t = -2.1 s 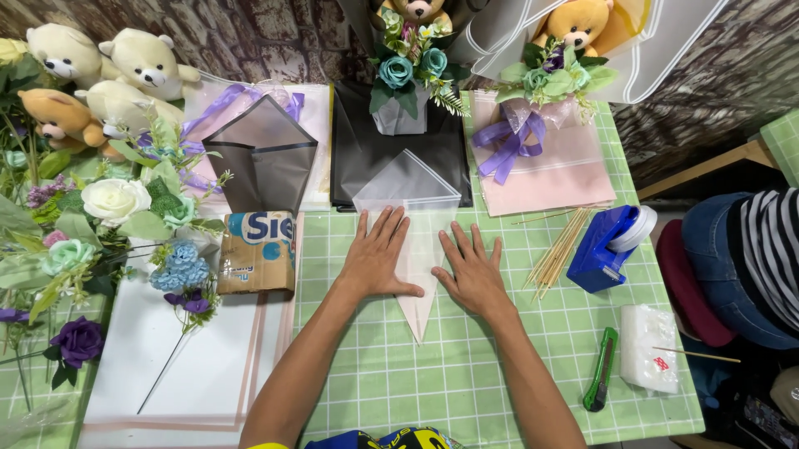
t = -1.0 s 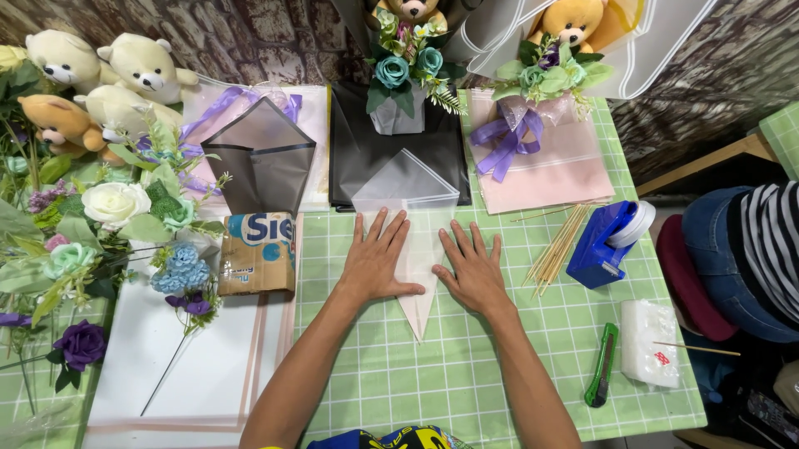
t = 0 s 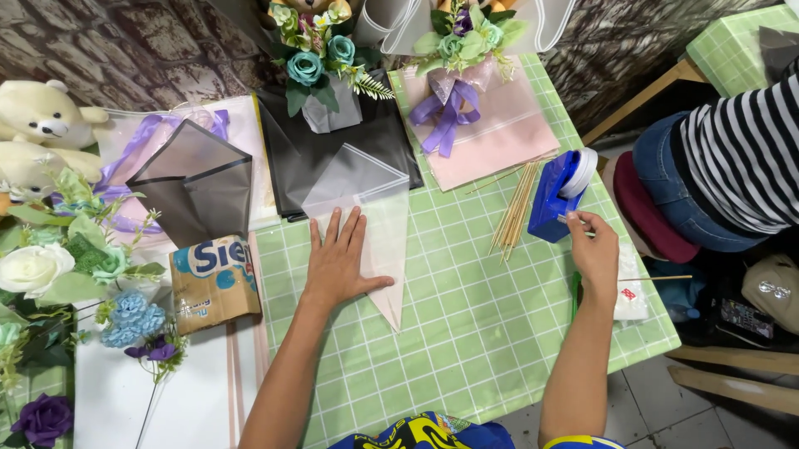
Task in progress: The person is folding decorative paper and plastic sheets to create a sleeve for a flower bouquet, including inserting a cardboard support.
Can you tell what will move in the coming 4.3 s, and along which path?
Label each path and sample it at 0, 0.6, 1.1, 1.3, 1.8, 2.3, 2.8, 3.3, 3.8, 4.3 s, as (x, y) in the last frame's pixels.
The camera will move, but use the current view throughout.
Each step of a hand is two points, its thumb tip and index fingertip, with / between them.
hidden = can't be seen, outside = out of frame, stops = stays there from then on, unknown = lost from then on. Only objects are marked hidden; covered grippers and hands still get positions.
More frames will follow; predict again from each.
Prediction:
right hand: (571, 215)/(573, 216) (578, 209)/(579, 209) (576, 213)/(595, 211) (580, 225)/(598, 222) (555, 248)/(556, 248) (553, 248)/(551, 246) (510, 248)/(508, 247) (378, 214)/(386, 214) (358, 209)/(371, 206) (358, 208)/(369, 206)

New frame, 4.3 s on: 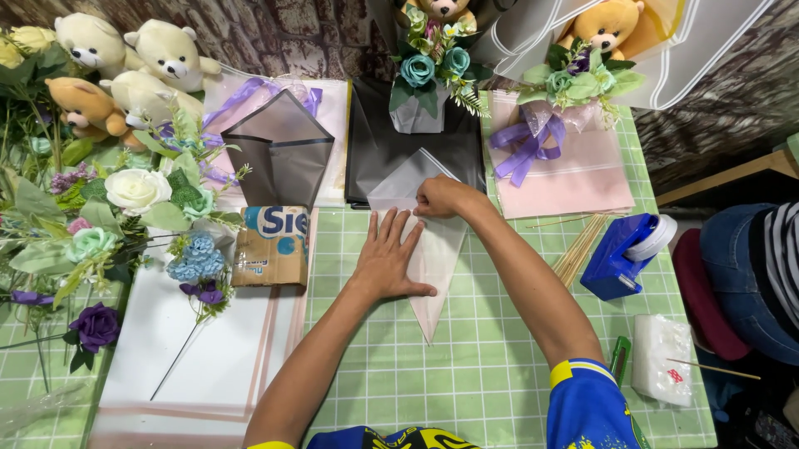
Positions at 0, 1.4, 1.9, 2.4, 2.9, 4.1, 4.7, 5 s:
left hand: (439, 296)/(422, 225) (437, 297)/(422, 225) (437, 296)/(422, 226) (438, 294)/(419, 226) (434, 290)/(419, 230) (428, 281)/(424, 246) stops
right hand: (415, 212)/(425, 212) (418, 217)/(419, 217) (431, 218)/(434, 217) (438, 232)/(427, 217) (433, 269)/(434, 242) (424, 292)/(431, 257) (447, 284)/(452, 256) (568, 268)/(561, 272)

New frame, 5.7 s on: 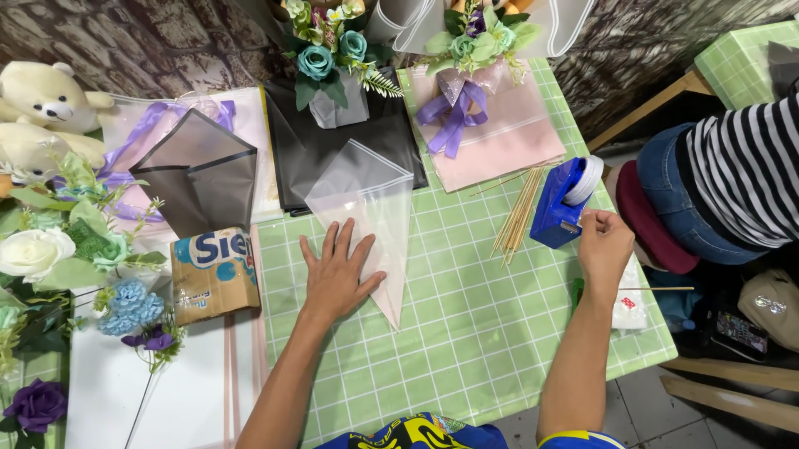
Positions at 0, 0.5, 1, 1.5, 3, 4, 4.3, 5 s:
left hand: (385, 272)/(372, 239) (385, 271)/(372, 239) (384, 271)/(371, 239) (386, 276)/(371, 238) (386, 279)/(369, 237) (363, 255)/(372, 236) stops
right hand: (586, 215)/(585, 216) (581, 219)/(602, 221) (560, 245)/(568, 246) (547, 252)/(549, 250) (373, 261)/(385, 257) (370, 262)/(397, 243) (372, 259)/(401, 249) (388, 256)/(406, 242)

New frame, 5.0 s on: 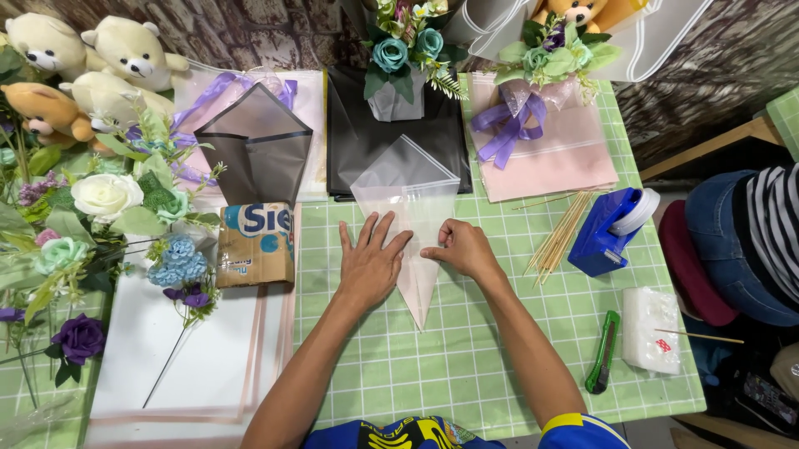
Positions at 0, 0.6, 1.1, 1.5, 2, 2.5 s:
translucent white folded cone sleeve: (411, 213) (411, 213) (411, 213) (411, 213) (434, 207) (514, 196)
left hand: (400, 252)/(411, 234) (406, 251)/(411, 235) (406, 253)/(411, 235) (412, 251)/(407, 228) (372, 241)/(349, 203) (303, 231)/(266, 204)
right hand: (423, 257)/(442, 246) (413, 256)/(437, 246) (417, 257)/(444, 241) (439, 234)/(448, 235) (464, 231)/(473, 224) (545, 225)/(555, 218)

